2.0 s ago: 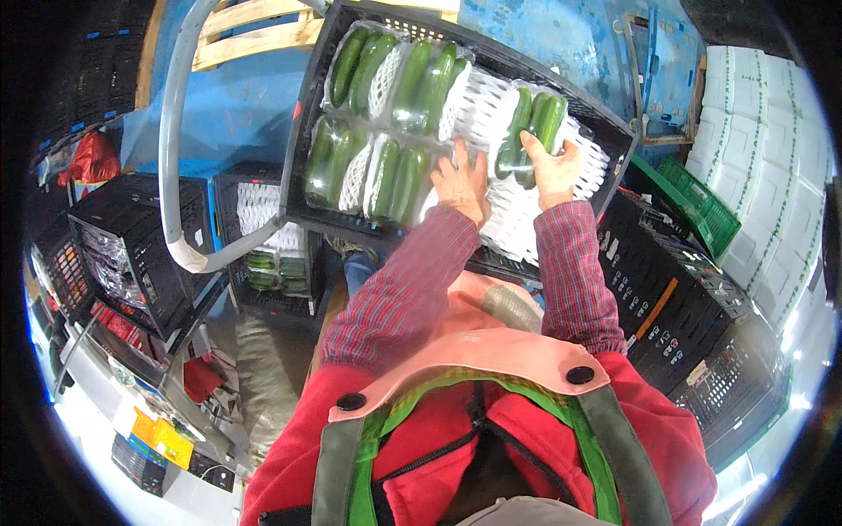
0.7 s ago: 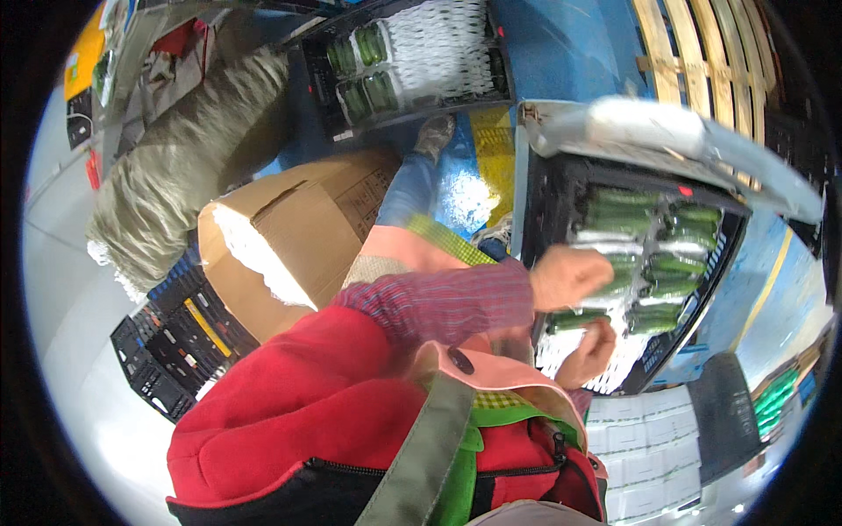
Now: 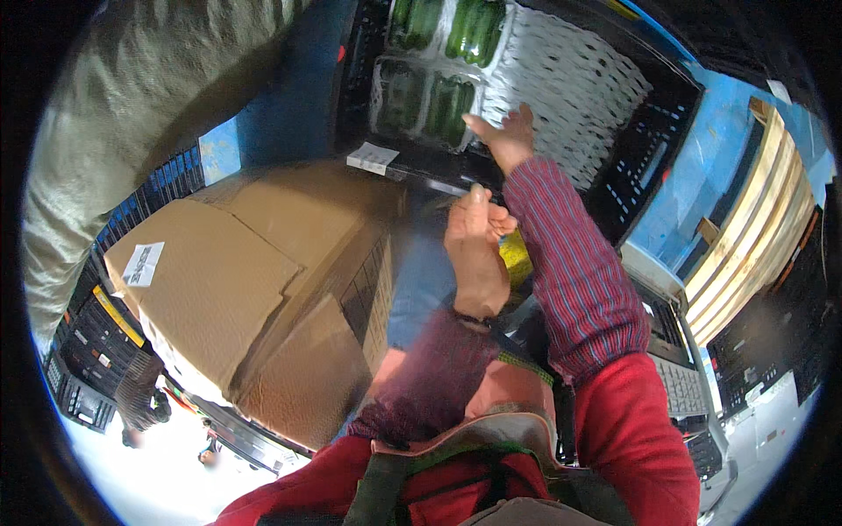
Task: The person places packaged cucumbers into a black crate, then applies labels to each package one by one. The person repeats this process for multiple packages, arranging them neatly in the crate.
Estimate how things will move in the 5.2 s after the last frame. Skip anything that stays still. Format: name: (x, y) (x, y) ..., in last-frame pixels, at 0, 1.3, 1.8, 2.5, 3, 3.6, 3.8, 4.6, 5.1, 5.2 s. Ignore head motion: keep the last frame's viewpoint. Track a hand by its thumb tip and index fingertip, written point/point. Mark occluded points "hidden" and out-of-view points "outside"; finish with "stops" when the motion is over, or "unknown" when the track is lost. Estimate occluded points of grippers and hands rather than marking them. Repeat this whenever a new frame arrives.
clear pack of cucumbers: (450, 109) (485, 120) (460, 150) (460, 149) (471, 153) (448, 183) (486, 217) (531, 453) (563, 508) (569, 511)
clear pack of cucumbers: (476, 29) (476, 29) (476, 29) (487, 62) (473, 77) (506, 137) (561, 261) (561, 479) (573, 450) (572, 447)
left hand: (475, 193)/(489, 197) (458, 168)/(476, 174) (416, 159)/(443, 136) (413, 160)/(443, 136) (420, 159)/(450, 133) (400, 163)/(438, 149) (473, 165)/(490, 162) (538, 402)/(539, 396) (575, 497)/(555, 461) (582, 500)/(563, 466)
right hand: (465, 119)/(522, 106) (552, 111)/(523, 99) (525, 64)/(522, 46) (496, 64)/(529, 63) (488, 69)/(508, 66) (479, 172)/(519, 166) (520, 292)/(567, 280) (553, 481)/(549, 471) (568, 454)/(566, 438) (563, 451)/(559, 436)

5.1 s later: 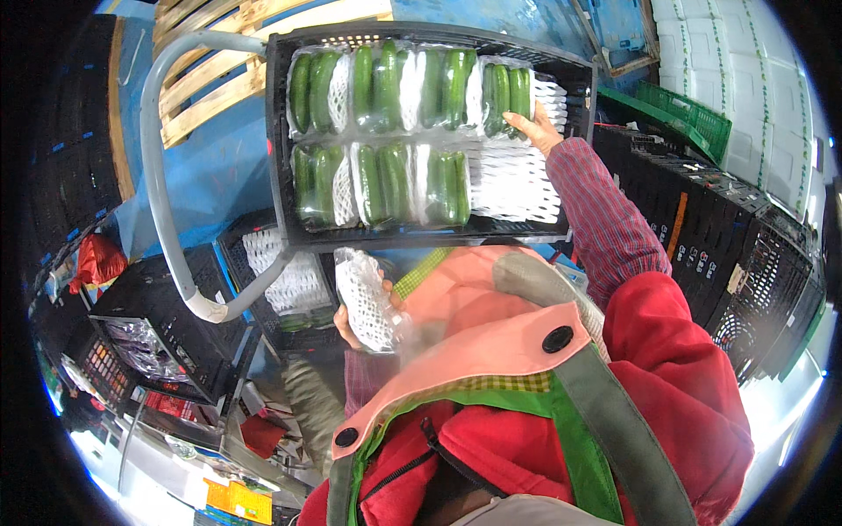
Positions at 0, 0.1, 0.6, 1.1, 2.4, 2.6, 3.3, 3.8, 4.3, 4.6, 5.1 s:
clear pack of cucumbers: (367, 301) (376, 285) (532, 148) (569, 114) (541, 104) (541, 100) (532, 88) (552, 105) stops
clear pack of cucumbers: (507, 99) (508, 99) (528, 81) (503, 91) (498, 92) (504, 92) (447, 84) (507, 100) stops
left hand: (337, 310)/(378, 272) (346, 292)/(387, 256) (544, 145)/(530, 127) (530, 131)/(535, 103) (518, 126)/(530, 104) (523, 126)/(530, 104) (484, 95)/(473, 64) (329, 267)/(344, 268) (328, 320)/(328, 313) (326, 329)/(323, 323) (330, 330)/(328, 327)
right hand: (508, 113)/(513, 98) (507, 120)/(520, 105) (536, 198)/(558, 155) (566, 135)/(606, 119) (554, 131)/(558, 95) (548, 123)/(553, 92) (492, 93)/(496, 67) (428, 270)/(422, 266) (321, 297)/(307, 281) (313, 308)/(303, 288) (325, 316)/(307, 287)

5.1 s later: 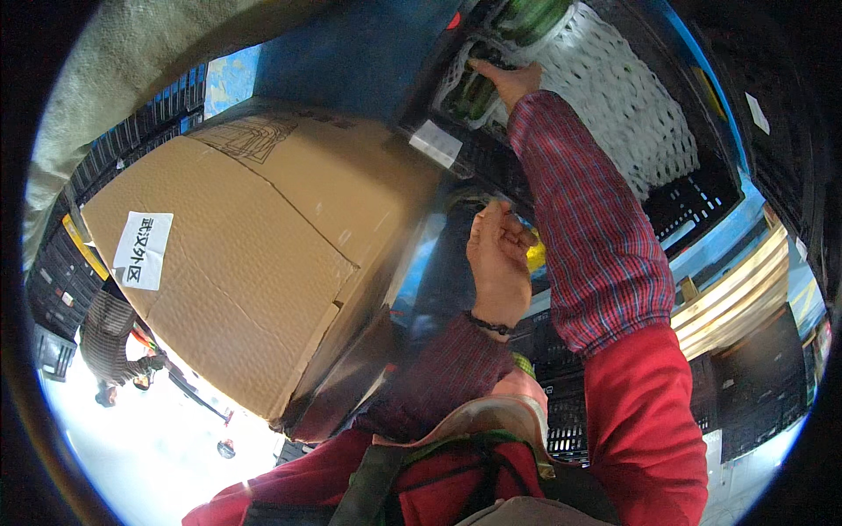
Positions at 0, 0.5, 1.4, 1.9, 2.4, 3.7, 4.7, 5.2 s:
clear pack of cucumbers: (475, 87) (496, 92) (498, 160) (512, 174) (532, 241) (495, 473) (500, 475) hidden
clear pack of cucumbers: (530, 17) (530, 17) (531, 15) (568, 57) (605, 322) (433, 466) (455, 479) (479, 479)
left hand: (493, 205)/(504, 209) (501, 199)/(502, 191) (497, 173)/(478, 159) (510, 182)/(487, 165) (501, 208)/(538, 213) (501, 475)/(513, 460) (485, 486)/(490, 466) (486, 480)/(493, 466)
right hand: (472, 62)/(535, 62) (523, 81)/(521, 82) outside (575, 48)/(599, 61) (586, 316)/(614, 301) (435, 478)/(433, 460) (443, 485)/(454, 474) (446, 486)/(449, 475)

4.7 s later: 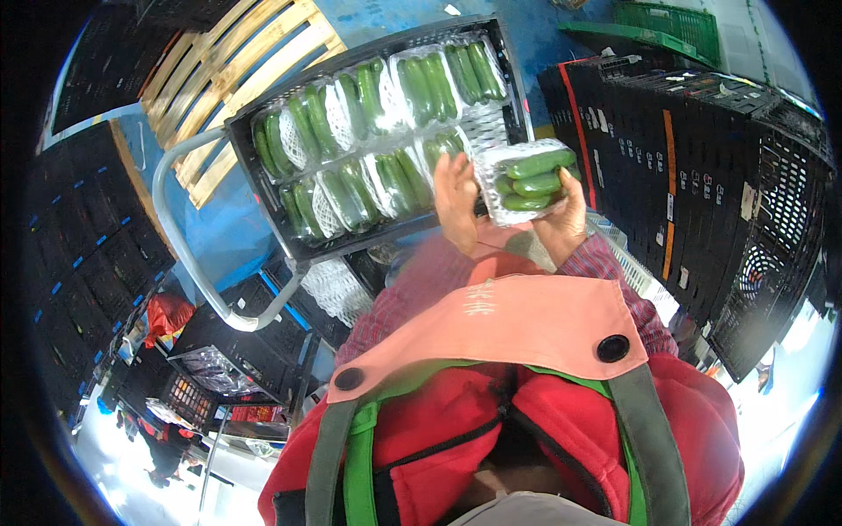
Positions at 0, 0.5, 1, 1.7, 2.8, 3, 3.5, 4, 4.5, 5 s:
clear pack of cucumbers: (529, 180) (482, 169) (497, 151) (489, 141) (492, 142) (494, 142) (496, 144) (494, 141) (488, 158) (482, 177)
left hand: (469, 174)/(466, 152) (472, 162)/(466, 138) (455, 136)/(450, 127) (473, 181)/(469, 152) (470, 179)/(469, 151) (470, 176)/(469, 150) (455, 115)/(460, 86) (458, 113)/(451, 71) (409, 92)/(389, 70) (434, 226)/(434, 226)
right hand: (569, 172)/(541, 160) (523, 220)/(555, 158) (483, 167)/(522, 109) (483, 159)/(510, 109) (484, 147)/(510, 115) (490, 145)/(511, 120) (493, 156)/(510, 129) (490, 153)/(505, 126) (426, 118)/(414, 93) (434, 110)/(425, 91)

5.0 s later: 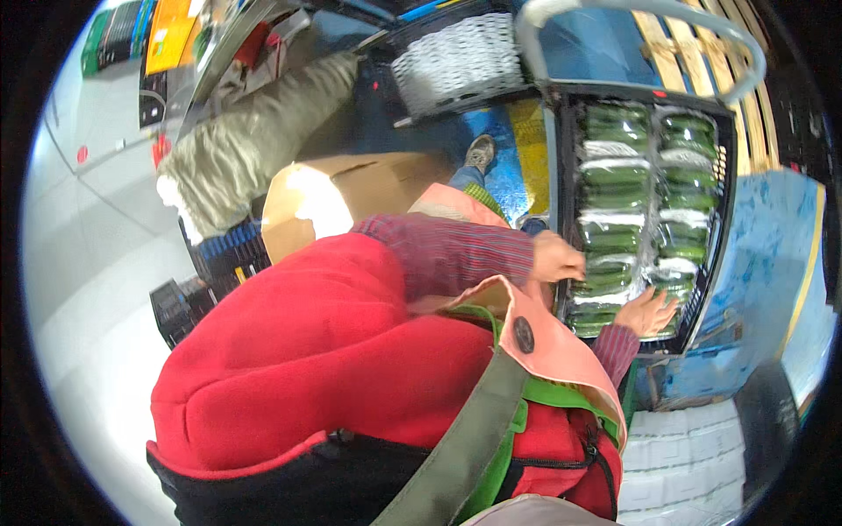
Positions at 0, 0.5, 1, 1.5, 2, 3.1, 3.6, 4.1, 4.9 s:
strip of printed labels: hidden hidden hidden hidden (265, 241) (521, 173) (586, 126) outside (428, 144)
left hand: (579, 281)/(574, 275) (405, 184)/(404, 195) (332, 193)/(328, 182) (318, 245)/(316, 244) (237, 219)/(239, 219) (537, 190)/(582, 180) (490, 121)/(507, 127) unknown
right hand: (650, 289)/(665, 287) (568, 270)/(572, 269) (574, 261)/(579, 263) (566, 263)/(572, 268) (547, 241)/(552, 245) (575, 242)/(662, 208) unknown

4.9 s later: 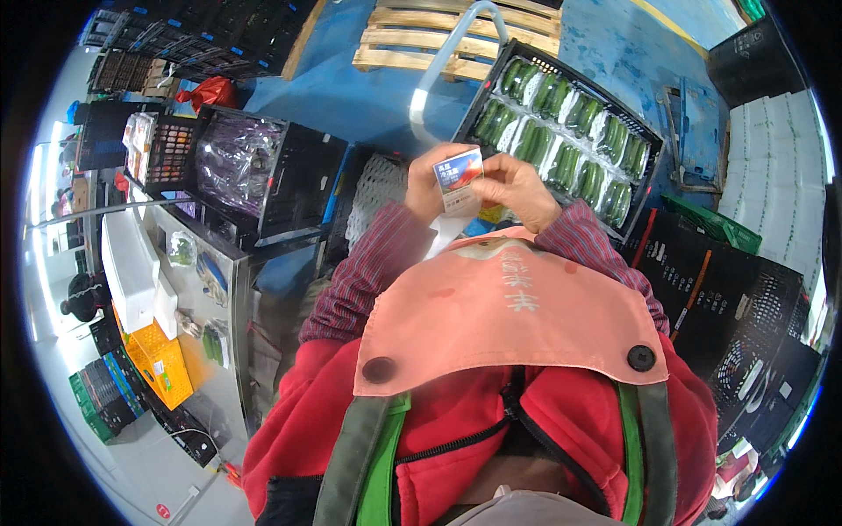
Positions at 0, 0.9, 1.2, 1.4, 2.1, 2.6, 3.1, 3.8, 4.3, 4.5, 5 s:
strip of printed labels: (457, 195) (514, 136) (496, 124) (491, 121) (485, 117) (501, 116) (511, 129) (487, 171) (459, 184) (464, 171) (497, 158)
blue, red and white label: (459, 180) (522, 122) (506, 109) (501, 104) (528, 94) (522, 87) (525, 73) stops
blue, red and white label: hidden hidden hidden hidden hidden hidden hidden (490, 156) (502, 129) (492, 133) (501, 118)
left hand: (474, 177)/(474, 154) (525, 120)/(522, 113) (511, 108)/(507, 101) (502, 102)/(501, 99) (475, 104)/(478, 102) (506, 131)/(504, 115) (505, 135)/(513, 118) (481, 161)/(483, 163) (449, 188)/(443, 187) (456, 180)/(458, 175) (494, 174)/(498, 171)
right hand: (475, 184)/(476, 174) (533, 111)/(530, 107) (517, 102)/(514, 100) (512, 96)/(513, 93) (536, 88)/(537, 90) (528, 85)/(546, 86) (516, 122)/(516, 115) (498, 147)/(499, 148) (505, 124)/(507, 124) (495, 130)/(503, 128) (507, 130)/(503, 135)

